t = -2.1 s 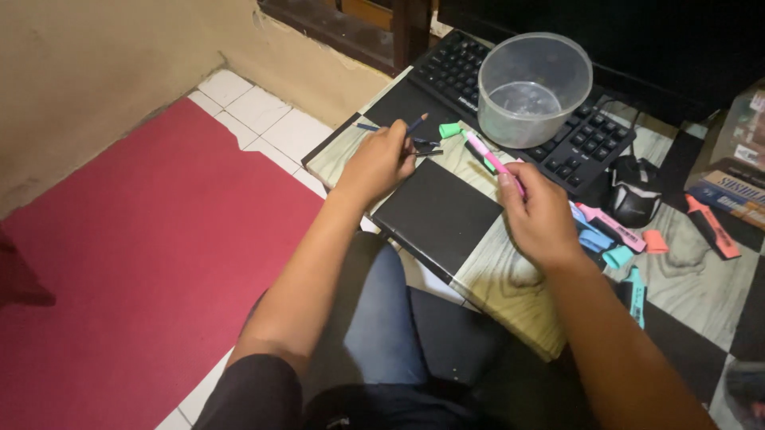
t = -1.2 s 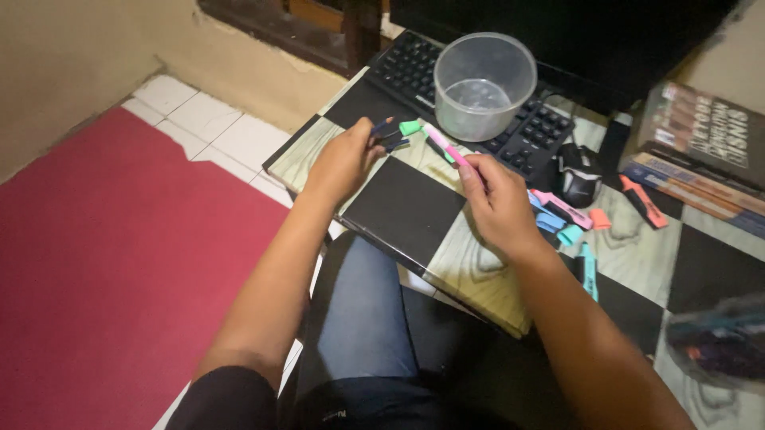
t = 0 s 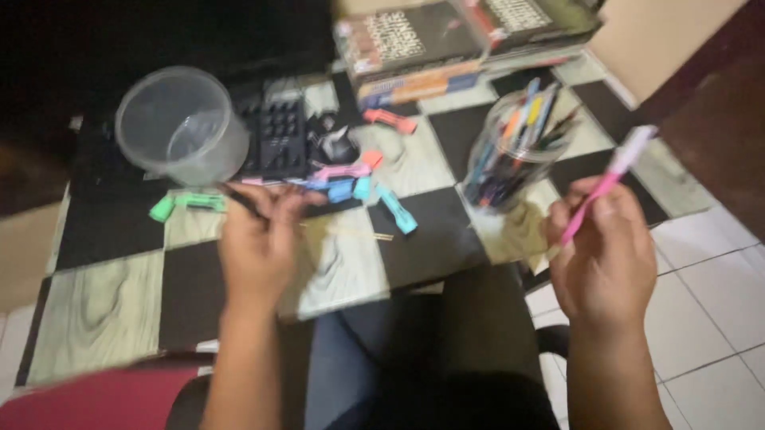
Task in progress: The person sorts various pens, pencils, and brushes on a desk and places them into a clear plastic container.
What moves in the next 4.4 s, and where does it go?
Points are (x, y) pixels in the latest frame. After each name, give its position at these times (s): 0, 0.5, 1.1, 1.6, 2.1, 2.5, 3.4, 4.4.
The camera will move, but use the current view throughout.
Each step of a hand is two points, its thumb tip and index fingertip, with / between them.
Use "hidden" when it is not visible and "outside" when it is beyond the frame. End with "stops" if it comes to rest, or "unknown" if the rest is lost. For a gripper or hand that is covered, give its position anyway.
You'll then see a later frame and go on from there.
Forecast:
pink pen with white cap: (605, 184) (634, 103) (600, 117) (596, 126) (582, 136) stops
dark blue pencil: (244, 201) (551, 10) (566, 54) (560, 71) (553, 46) (647, 125) (689, 101) hidden
bunch of dark pens: (378, 135) (635, 13) (621, 53) (605, 80) (616, 91) (616, 91) (616, 91) hidden
left hand: (290, 195)/(271, 207) (612, 15)/(584, 32) (605, 52)/(594, 62) (595, 75)/(589, 45) (558, 62)/(584, 69) (643, 136)/(626, 145) (594, 139)/(580, 142) (419, 174)/(416, 177)
right hand: (607, 201)/(581, 193) (642, 109)/(649, 92) (614, 113)/(619, 97) (619, 112)/(621, 97) (653, 109)/(653, 94) (680, 125)/(669, 114) (666, 114)/(721, 78) (622, 143)/(614, 137)

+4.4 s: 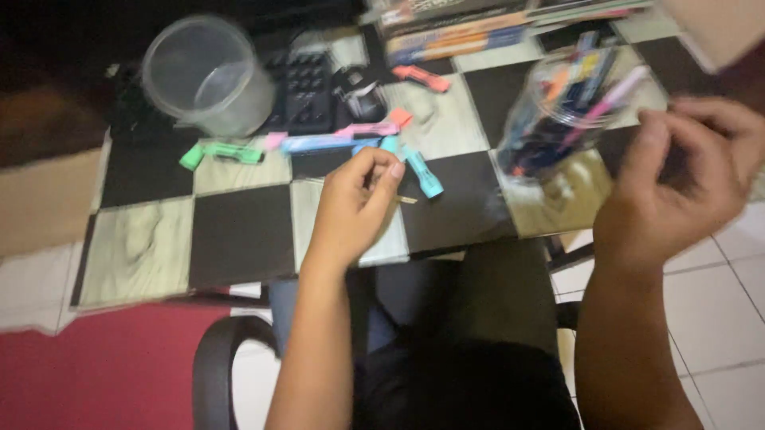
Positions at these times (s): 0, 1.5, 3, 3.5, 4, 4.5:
thin wooden paintbrush: (404, 198) (349, 214) (589, 267) (557, 252) (503, 250) (519, 249)
left hand: (396, 168)/(394, 170) (307, 209)/(305, 196) (473, 234)/(467, 221) (436, 242)/(433, 228) (326, 239)/(317, 224) (328, 233)/(320, 222)
right hand: (628, 138)/(620, 130) (430, 202)/(432, 209) (568, 253)/(543, 254) (556, 255)/(536, 256) (522, 274)/(507, 281) (524, 250)/(508, 250)

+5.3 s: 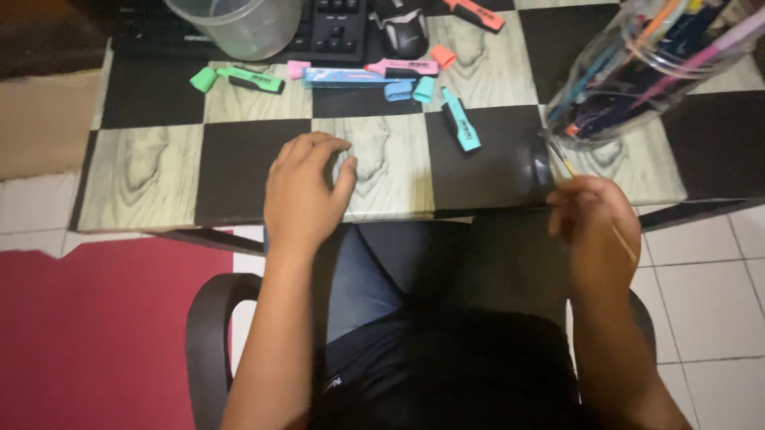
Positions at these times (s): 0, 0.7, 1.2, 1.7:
thin wooden paintbrush: (589, 195) (581, 232) (626, 215) (408, 285)
right hand: (590, 192)/(567, 187) (582, 219)/(578, 212) (634, 219)/(614, 238) (408, 278)/(405, 287)

